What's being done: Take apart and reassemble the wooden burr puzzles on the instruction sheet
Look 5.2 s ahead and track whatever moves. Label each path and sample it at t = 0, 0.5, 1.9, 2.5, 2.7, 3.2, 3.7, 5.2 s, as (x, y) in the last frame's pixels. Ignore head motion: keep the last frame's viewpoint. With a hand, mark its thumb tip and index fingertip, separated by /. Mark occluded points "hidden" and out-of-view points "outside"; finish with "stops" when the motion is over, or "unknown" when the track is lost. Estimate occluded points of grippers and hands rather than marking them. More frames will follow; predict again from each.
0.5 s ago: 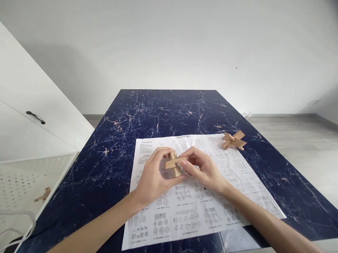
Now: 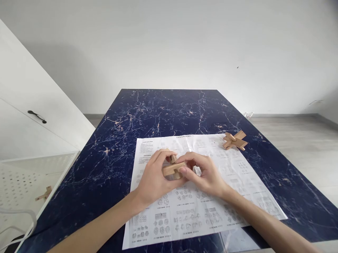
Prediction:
light wooden burr puzzle: (174, 168) (173, 158) (172, 158) (168, 161) (159, 152) (149, 147) (140, 147) (140, 147)
left hand: (188, 176)/(179, 160) (181, 164)/(167, 150) (178, 169)/(170, 147) (174, 165)/(172, 152) (168, 157)/(163, 145) (154, 146)/(147, 134) (168, 157)/(172, 152) (169, 159)/(172, 159)
right hand: (180, 167)/(177, 165) (194, 142)/(192, 152) (183, 154)/(180, 151) (181, 163)/(174, 155) (181, 162)/(175, 155) (181, 162)/(175, 157) (199, 143)/(196, 140) (212, 134)/(215, 134)

